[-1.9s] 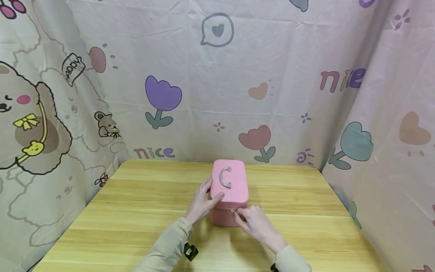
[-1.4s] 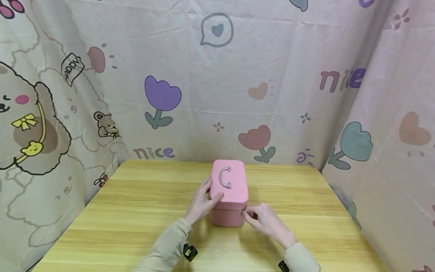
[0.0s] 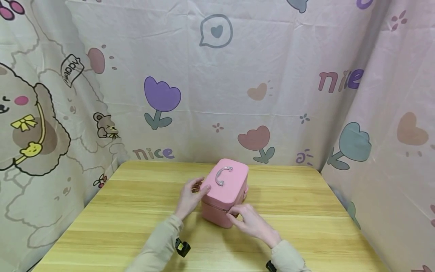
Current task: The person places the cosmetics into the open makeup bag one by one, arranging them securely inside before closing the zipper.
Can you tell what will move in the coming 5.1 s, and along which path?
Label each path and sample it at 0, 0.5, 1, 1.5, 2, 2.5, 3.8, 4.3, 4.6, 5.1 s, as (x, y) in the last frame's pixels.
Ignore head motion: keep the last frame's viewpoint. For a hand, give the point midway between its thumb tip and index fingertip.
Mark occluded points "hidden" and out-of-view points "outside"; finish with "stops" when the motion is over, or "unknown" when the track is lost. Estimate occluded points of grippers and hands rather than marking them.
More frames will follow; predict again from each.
right hand: (223, 220) (222, 220) (222, 219) (225, 220) (230, 219) (231, 216) (227, 216) (232, 213) (231, 214) (230, 215)

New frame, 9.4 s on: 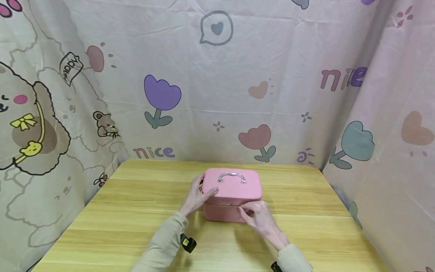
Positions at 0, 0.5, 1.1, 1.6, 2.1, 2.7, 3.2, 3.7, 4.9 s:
right hand: (236, 212) (242, 213) (248, 214) (253, 214) (249, 215) (243, 218) (232, 219) (229, 222) (229, 224)

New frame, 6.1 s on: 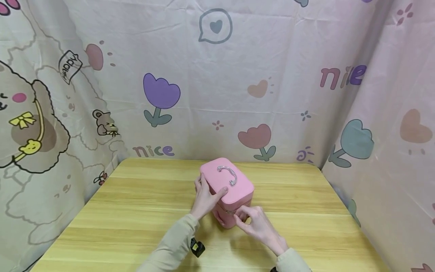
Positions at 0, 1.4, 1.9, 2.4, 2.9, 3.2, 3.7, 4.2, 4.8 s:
right hand: (231, 221) (233, 219) (232, 218) (233, 219) (244, 217) (245, 217) (243, 218) (242, 219) (237, 221)

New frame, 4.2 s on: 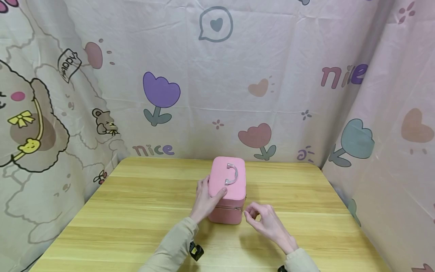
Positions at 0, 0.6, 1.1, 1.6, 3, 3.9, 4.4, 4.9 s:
right hand: (242, 218) (237, 220) (239, 220) (242, 218) (247, 211) (250, 207) (242, 193) (238, 193)

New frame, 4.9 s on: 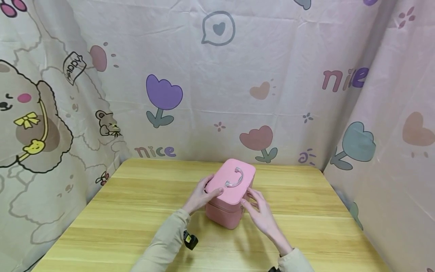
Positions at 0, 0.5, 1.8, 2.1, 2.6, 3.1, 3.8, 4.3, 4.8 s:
left hand: (213, 183) (209, 181) (209, 186) (203, 177) (204, 166) (205, 168) (200, 174) (199, 180) (199, 184)
right hand: (240, 195) (239, 195) (242, 192) (243, 191) (246, 188) (253, 187) (259, 186) stops

